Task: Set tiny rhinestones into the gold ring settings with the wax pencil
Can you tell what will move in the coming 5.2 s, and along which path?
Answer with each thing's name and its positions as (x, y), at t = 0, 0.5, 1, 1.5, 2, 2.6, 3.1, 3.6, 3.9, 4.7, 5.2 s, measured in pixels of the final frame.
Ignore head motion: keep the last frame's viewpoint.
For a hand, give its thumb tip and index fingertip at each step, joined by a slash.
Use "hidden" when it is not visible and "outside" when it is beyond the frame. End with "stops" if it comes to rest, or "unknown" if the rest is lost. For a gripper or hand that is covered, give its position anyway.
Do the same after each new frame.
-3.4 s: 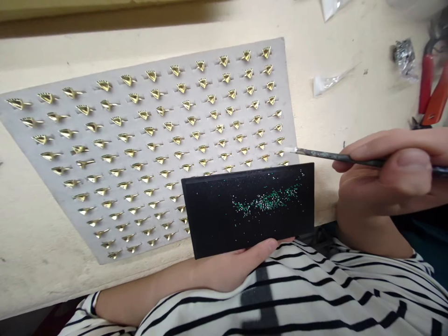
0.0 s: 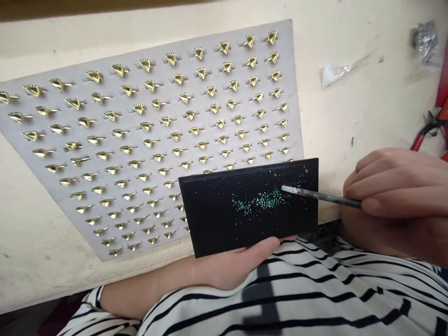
dark wax pencil with white tip: hidden hidden (386, 156) (385, 156) (423, 120) (370, 127) (350, 132) (375, 129) (394, 131) (359, 172) (393, 159)
black rhinestone tray: (251, 205) (250, 209) (249, 207) (250, 207) (253, 209) (269, 212) (269, 218) (269, 214) (274, 209) (282, 211) (322, 208)
grey foam board of gold rings: (170, 135) (170, 135) (170, 135) (170, 135) (170, 135) (218, 124) (218, 123) (224, 116) stops
left hand: (278, 238)/(297, 234) (279, 238)/(299, 237) (277, 239)/(297, 236) (278, 239)/(297, 236) (280, 245)/(298, 240) (315, 242)/(317, 244) (304, 251)/(316, 249) (306, 251)/(317, 244) (309, 249)/(322, 243) (321, 247)/(331, 232) outside/(323, 249)

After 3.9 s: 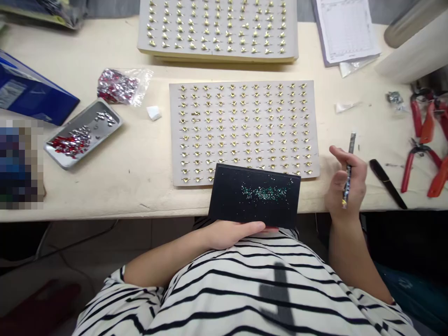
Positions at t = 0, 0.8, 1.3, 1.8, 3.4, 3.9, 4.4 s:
dark wax pencil with white tip: (349, 170) (314, 188) (341, 187) (342, 180) (335, 167) (340, 150) (345, 133)
black rhinestone tray: (255, 196) (259, 197) (281, 200) (283, 192) (288, 172) stops
left hand: (265, 224)/(280, 232) (272, 225)/(289, 226) (251, 250)/(270, 222) (247, 206)/(251, 203) (251, 180)/(267, 181) (252, 179)/(267, 181) (253, 181)/(269, 184)
right hand: (340, 174)/(341, 152) (288, 232)/(297, 185) (309, 229)/(322, 182) (314, 225)/(322, 174) (331, 173)/(333, 175) unknown

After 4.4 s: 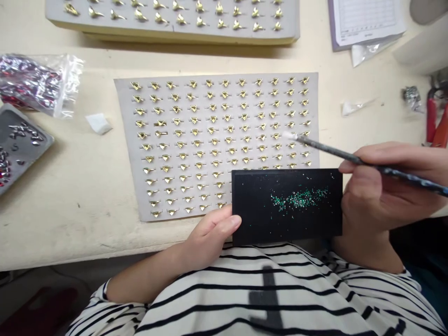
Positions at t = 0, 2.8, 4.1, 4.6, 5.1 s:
dark wax pencil with white tip: (367, 165) (343, 153) hidden hidden (345, 150)
left hand: (242, 216)/(262, 216) (246, 225)/(259, 227) (245, 224)/(258, 229) (247, 225)/(255, 233) (246, 223)/(251, 234)
right hand: (342, 161)/(360, 148) (343, 153)/(331, 140) unknown

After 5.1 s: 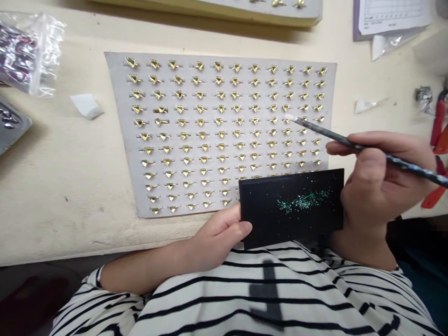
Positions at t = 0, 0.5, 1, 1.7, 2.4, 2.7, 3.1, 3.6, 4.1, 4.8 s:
dark wax pencil with white tip: (367, 151) (370, 153) (372, 147) (315, 88) (315, 97) (316, 99) (314, 101) (416, 72) (381, 94) (315, 84)
left hand: (253, 222)/(257, 233) (255, 223)/(254, 234) (253, 222)/(254, 233) (252, 224)/(272, 221) (253, 224)/(275, 220) (253, 224)/(276, 211) (254, 223)/(274, 209) (255, 224)/(276, 207) (254, 223)/(272, 208) (253, 224)/(268, 228)
right hand: (364, 152)/(355, 137) (347, 148)/(339, 133) (359, 146)/(354, 124) (301, 124)/(292, 119) (300, 120)/(294, 112) (302, 118)/(293, 113) (300, 120)/(289, 115) (376, 108)/(374, 80) (364, 114)/(352, 109) (306, 115)/(292, 104)

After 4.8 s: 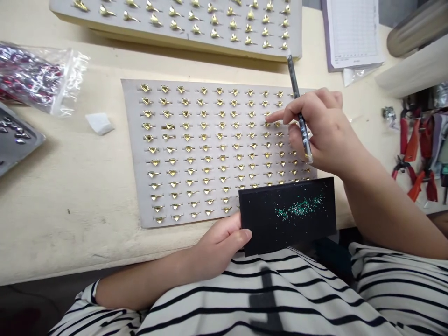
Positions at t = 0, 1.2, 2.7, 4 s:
dark wax pencil with white tip: (300, 107) (305, 110) (365, 187) (347, 205)
left hand: (253, 229)/(267, 233) (253, 228)/(272, 213) (253, 227)/(269, 211) (252, 225)/(267, 215)
right hand: (294, 131)/(282, 122) (294, 127)/(287, 118) (430, 203)/(372, 189) (370, 210)/(355, 203)

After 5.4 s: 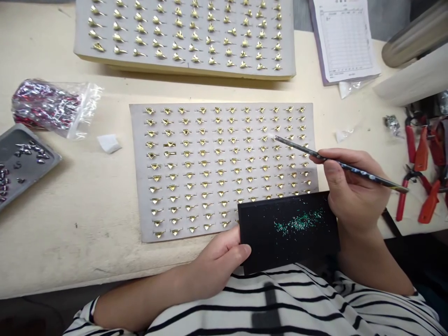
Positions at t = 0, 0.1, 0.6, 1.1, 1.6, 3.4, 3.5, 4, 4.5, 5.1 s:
dark wax pencil with white tip: (339, 164) (338, 164) (338, 164) (338, 164) (346, 165) (354, 233) (352, 233) (344, 233) (347, 202) (350, 167)
left hand: (253, 243)/(273, 232) (253, 244)/(273, 230) (253, 243)/(273, 225) (253, 244)/(272, 231) (253, 244)/(271, 236) (242, 252)/(261, 241) (242, 252)/(260, 242) (243, 254)/(261, 247) (242, 249)/(261, 241) (245, 251)/(266, 249)
right hand: (323, 166)/(323, 153) (323, 166)/(322, 153) (324, 166)/(325, 152) (323, 167)/(325, 153) (332, 166)/(331, 154) (399, 244)/(366, 237) (394, 242)/(367, 238) (386, 240)/(361, 237) unknown

